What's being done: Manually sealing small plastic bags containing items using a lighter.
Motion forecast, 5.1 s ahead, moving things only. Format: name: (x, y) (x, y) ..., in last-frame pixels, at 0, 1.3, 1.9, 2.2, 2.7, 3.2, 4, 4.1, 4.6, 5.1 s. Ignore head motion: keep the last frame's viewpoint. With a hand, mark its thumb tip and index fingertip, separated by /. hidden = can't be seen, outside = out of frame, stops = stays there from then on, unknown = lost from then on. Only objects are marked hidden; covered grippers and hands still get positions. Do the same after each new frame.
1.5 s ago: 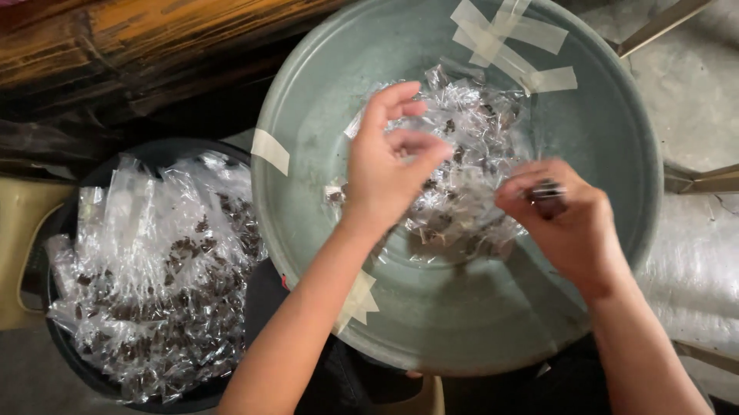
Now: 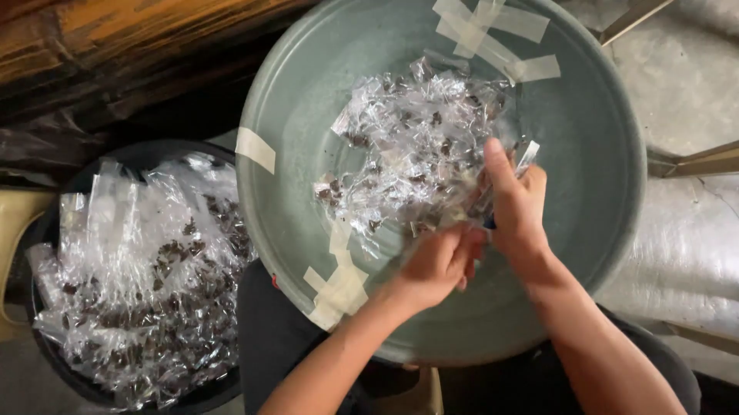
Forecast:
small metal stapler with blue end: (515, 175) (492, 212) (604, 206) (636, 222) (634, 192) (559, 187) (560, 194) (565, 197) (565, 187) (630, 180)
bunch of clear filled sachets: (473, 210) (86, 246) hidden hidden hidden hidden hidden hidden hidden hidden
bunch of clear filled sachets: hidden (454, 242) (502, 207) (543, 188) (522, 182) (490, 205) (472, 205) (476, 205) (482, 212) (522, 187)
left hand: (474, 238)/(476, 261) (277, 239)/(258, 194) (445, 210)/(432, 202) (341, 113)/(335, 108) (440, 212)/(426, 225) (424, 151)/(437, 144) (447, 159)/(442, 113) (453, 167)/(448, 122) (497, 226)/(494, 200) (379, 177)/(369, 184)
right hand: (503, 142)/(491, 176) (457, 213)/(458, 217) (557, 201)/(562, 196) (579, 202)/(570, 204) (573, 174)/(571, 200) (510, 186)/(505, 186) (496, 200)/(496, 187) (500, 197)/(502, 190) (518, 193)/(519, 185) (560, 182)/(567, 175)

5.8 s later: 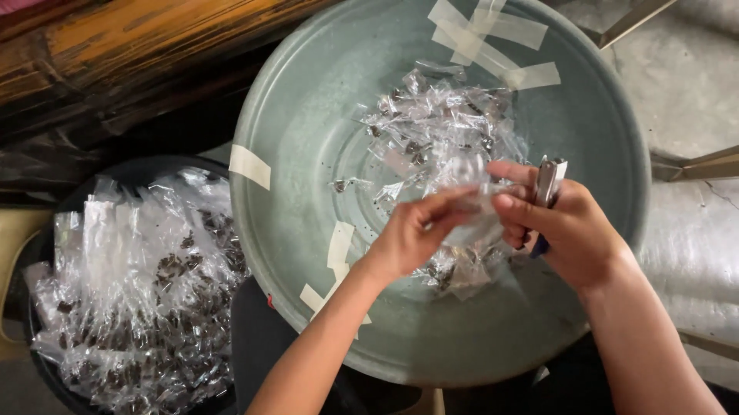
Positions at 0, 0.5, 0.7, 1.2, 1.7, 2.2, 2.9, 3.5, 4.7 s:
small metal stapler with blue end: (546, 194) (656, 200) (678, 222) (648, 210) (561, 202) (689, 212) (576, 192) (571, 201) (565, 177)
bunch of clear filled sachets: (476, 210) (518, 227) (554, 173) (523, 215) (493, 218) (562, 183) (503, 214) (502, 214) (498, 245)
left hand: (463, 220)/(479, 190) (468, 249)/(469, 259) (385, 163)/(389, 157) (388, 143)/(389, 138) (502, 202)/(472, 137) (449, 189)/(434, 199) (465, 148)/(440, 110) (491, 211)/(458, 131) (460, 287)/(468, 297)
right hand: (501, 203)/(490, 173) (570, 203)/(574, 198) (611, 199)/(615, 227) (570, 204)/(580, 204) (507, 209)/(503, 197) (624, 211)/(646, 215) (524, 200)/(525, 181) (513, 208)/(519, 215) (542, 144)/(530, 187)

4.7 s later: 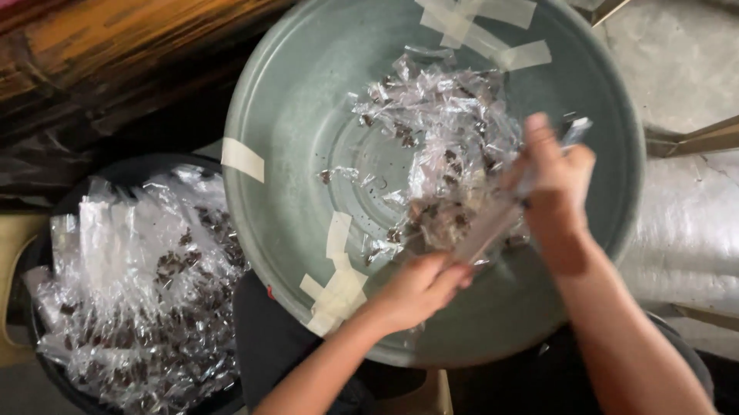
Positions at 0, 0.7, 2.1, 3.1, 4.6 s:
small metal stapler with blue end: (554, 153) hidden (578, 161) (545, 154) (636, 160)
bunch of clear filled sachets: (491, 225) (108, 263) hidden hidden hidden
bunch of clear filled sachets: hidden hidden (492, 167) (470, 166) (519, 177)
left hand: (455, 268)/(463, 278) (141, 296)/(98, 291) (428, 147)/(438, 139) (444, 173)/(468, 172) (390, 204)/(401, 208)
right hand: (530, 121)/(521, 165) (412, 223)/(420, 226) (510, 162)/(537, 139) (501, 156)/(491, 133) (559, 154)/(565, 160)

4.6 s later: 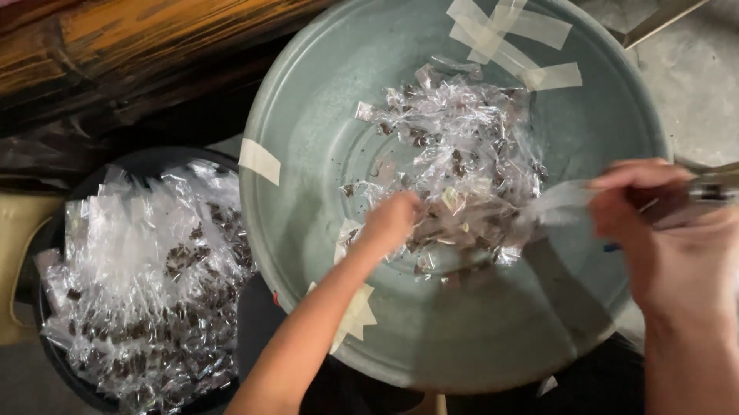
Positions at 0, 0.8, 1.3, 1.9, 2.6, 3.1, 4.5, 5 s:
small metal stapler with blue end: (684, 201) (613, 196) (547, 209) (594, 207) (600, 207) (576, 207) (454, 227) (447, 242)
bunch of clear filled sachets: (552, 205) (526, 210) (482, 221) (504, 228) (506, 220) (499, 243) (28, 265) (108, 260)
left hand: (407, 217)/(417, 221) (443, 162)/(449, 161) (471, 190)/(489, 174) (458, 163)/(460, 143) (484, 199)/(482, 193) (512, 259)/(511, 268) (74, 306)/(52, 298) (211, 229)/(185, 204)
right hand: (597, 186)/(604, 193) (552, 195)/(558, 193) (495, 230)/(504, 234) (524, 203)/(530, 201) (529, 211)/(531, 198) (514, 219)/(524, 218) (447, 236)/(461, 241) (448, 244)/(449, 243)

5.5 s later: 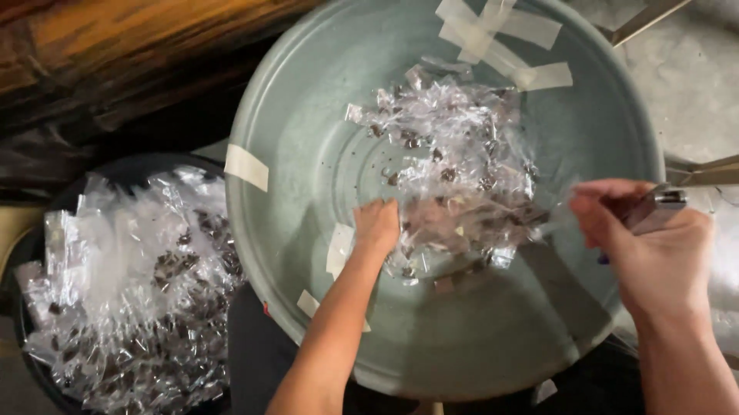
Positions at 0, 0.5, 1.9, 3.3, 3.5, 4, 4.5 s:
small metal stapler with blue end: (647, 209) (580, 211) (646, 217) (574, 215) (576, 214) (577, 222) (670, 225)
bunch of clear filled sachets: (552, 217) (495, 222) (529, 202) (498, 214) (498, 224) (491, 231) (513, 225)
left hand: (390, 213)/(393, 212) (419, 158)/(421, 150) (344, 219)/(345, 209) (503, 220)/(484, 176) (505, 224)/(498, 203) (486, 203)/(487, 199) (440, 226)/(440, 236)
right hand: (583, 192)/(585, 189) (521, 208)/(521, 206) (563, 205)/(574, 210) (514, 211)/(508, 191) (521, 208)/(520, 204) (514, 231)/(502, 188) (584, 211)/(590, 219)

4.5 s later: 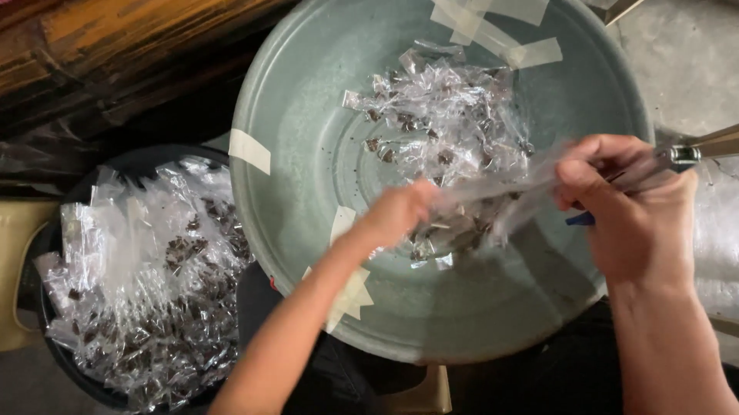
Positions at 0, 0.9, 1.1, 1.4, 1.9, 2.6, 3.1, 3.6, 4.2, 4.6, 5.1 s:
small metal stapler with blue end: (641, 174) (593, 179) (574, 176) (548, 186) (542, 189) (520, 190) (564, 157) (540, 175) (513, 196) (555, 174) (526, 208)
bunch of clear filled sachets: (502, 193) (499, 184) (483, 189) (469, 199) (466, 214) (470, 193) (481, 238) (119, 261) (113, 253) stops
bunch of clear filled sachets: hidden hidden hidden hidden hidden hidden hidden hidden (473, 200) (479, 209) (476, 218)
left hand: (435, 201)/(435, 212) (369, 210)/(373, 210) (406, 177)/(405, 174) (449, 176)/(439, 112) (476, 262)/(480, 153) (472, 205)/(473, 243) (442, 286)/(443, 297) (140, 306)/(102, 302) (387, 234)/(396, 191) (458, 237)/(455, 221) (469, 229)/(471, 241)
right hand: (563, 168)/(569, 176) (527, 172)/(535, 178) (512, 173)/(517, 176) (487, 197)/(486, 164) (482, 207)/(501, 225) (492, 200)/(482, 153) (537, 123)/(531, 165) (452, 201)/(456, 207) (486, 206)/(489, 203) (520, 178)/(519, 181) (490, 195)/(480, 193)

